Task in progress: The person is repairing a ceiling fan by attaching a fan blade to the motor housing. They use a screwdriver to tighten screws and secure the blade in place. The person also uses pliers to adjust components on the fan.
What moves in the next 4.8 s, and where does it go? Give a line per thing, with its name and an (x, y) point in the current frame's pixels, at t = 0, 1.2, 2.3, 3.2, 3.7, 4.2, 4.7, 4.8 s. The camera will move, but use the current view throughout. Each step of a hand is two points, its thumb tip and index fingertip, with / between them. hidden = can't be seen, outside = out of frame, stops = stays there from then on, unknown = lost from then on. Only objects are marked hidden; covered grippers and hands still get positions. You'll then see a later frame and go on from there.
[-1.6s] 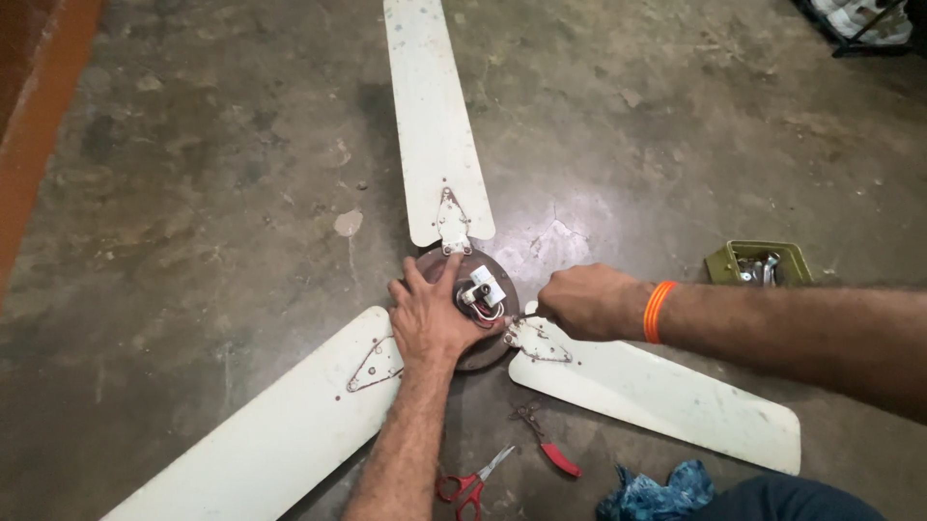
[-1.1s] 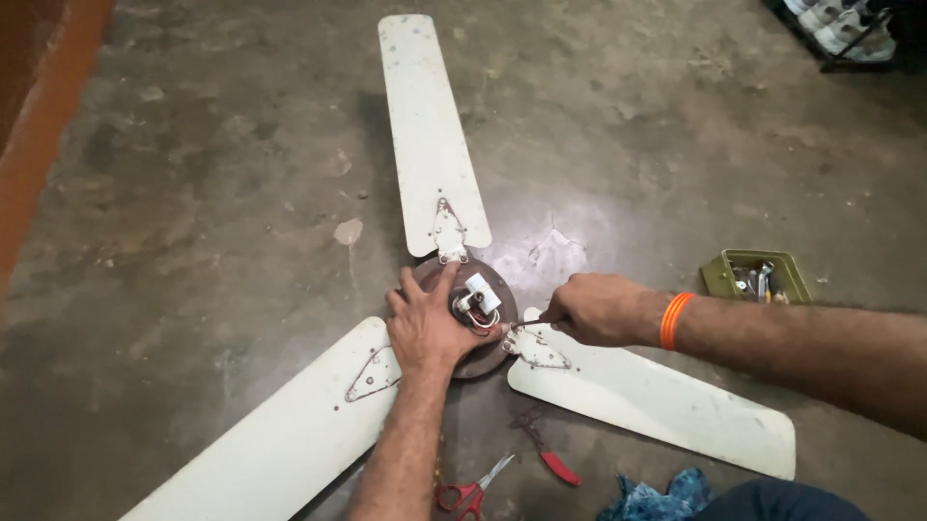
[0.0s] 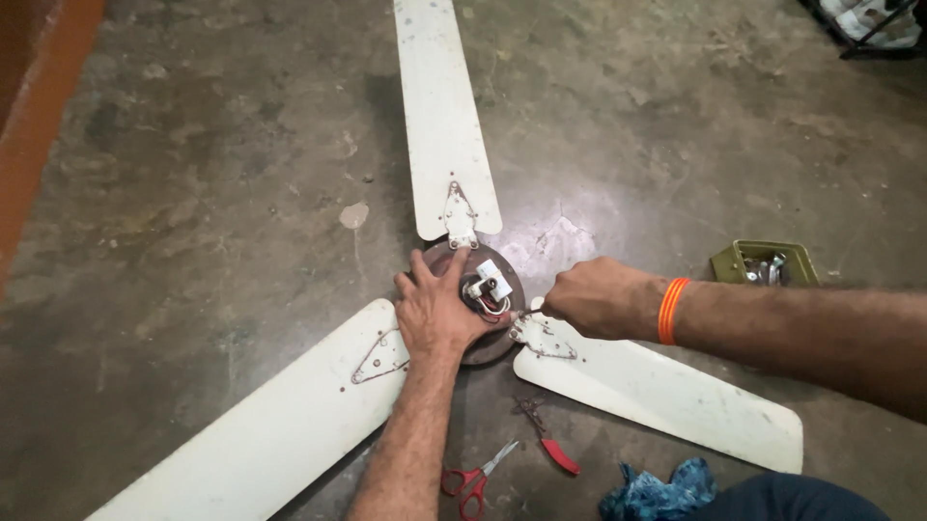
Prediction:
black-handled screwdriver: (543, 307) (544, 308) (561, 327) (556, 327) (534, 330) (549, 333) (542, 325) (537, 327)
right hand: (567, 316)/(562, 318) (572, 313)/(570, 315) (575, 344)/(541, 329) (585, 339)/(559, 337) (568, 339)/(568, 341) (554, 340)/(542, 339) (571, 338)/(550, 333) (581, 335)/(562, 330)

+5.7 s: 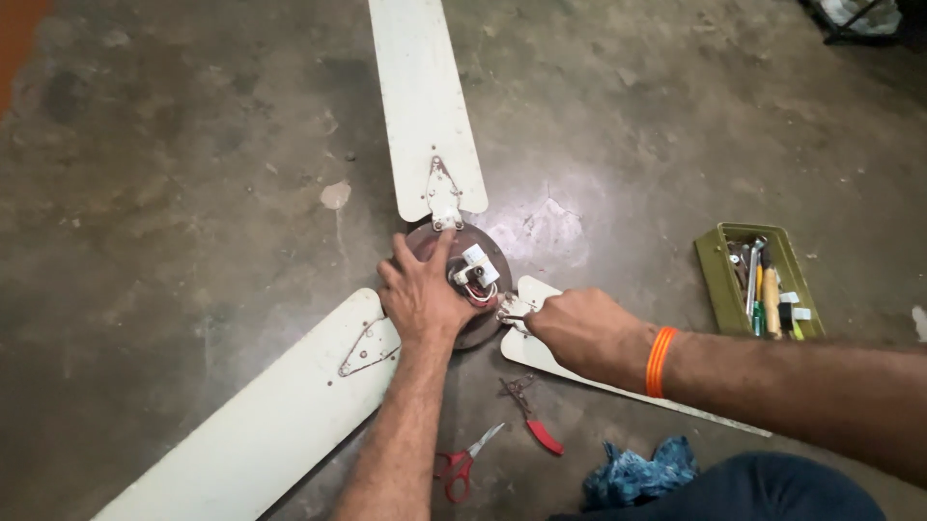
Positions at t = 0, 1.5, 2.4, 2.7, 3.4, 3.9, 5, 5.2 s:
black-handled screwdriver: (530, 318) (550, 315) (548, 287) (549, 290) (535, 303) (547, 311) (623, 291) (631, 294)
left hand: (495, 309)/(447, 231) (505, 302)/(448, 226) (403, 305)/(358, 282) (403, 303)/(362, 291) (416, 292)/(387, 260) (478, 282)/(463, 238) (625, 309)/(620, 278) (625, 307)/(620, 280)
right hand: (563, 337)/(559, 337) (560, 329)/(542, 319) (525, 347)/(547, 275) (528, 332)/(548, 281) (533, 320)/(531, 296) (539, 312)/(541, 294) (630, 290)/(627, 293) (713, 263)/(718, 249)

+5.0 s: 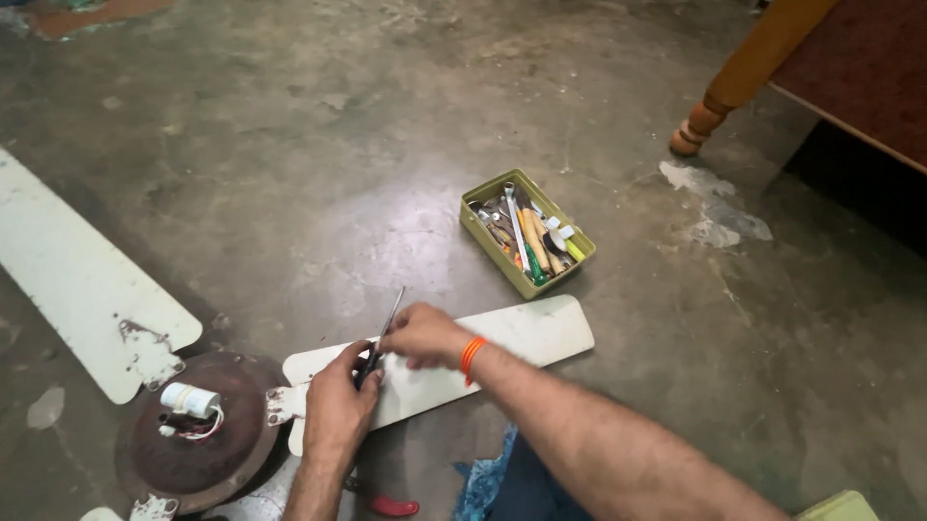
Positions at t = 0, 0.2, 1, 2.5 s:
black-handled screwdriver: (375, 352) (379, 352) (367, 359) (102, 503)
pliers with pale yellow handles: (533, 234) (533, 234) (533, 219) (313, 399)
left hand: (377, 373)/(363, 342) (376, 370)/(364, 344) (365, 378)/(357, 353) (117, 488)/(101, 486)
right hand: (381, 346)/(390, 344) (452, 269)/(455, 250) (526, 230)/(540, 230) (300, 411)/(300, 420)

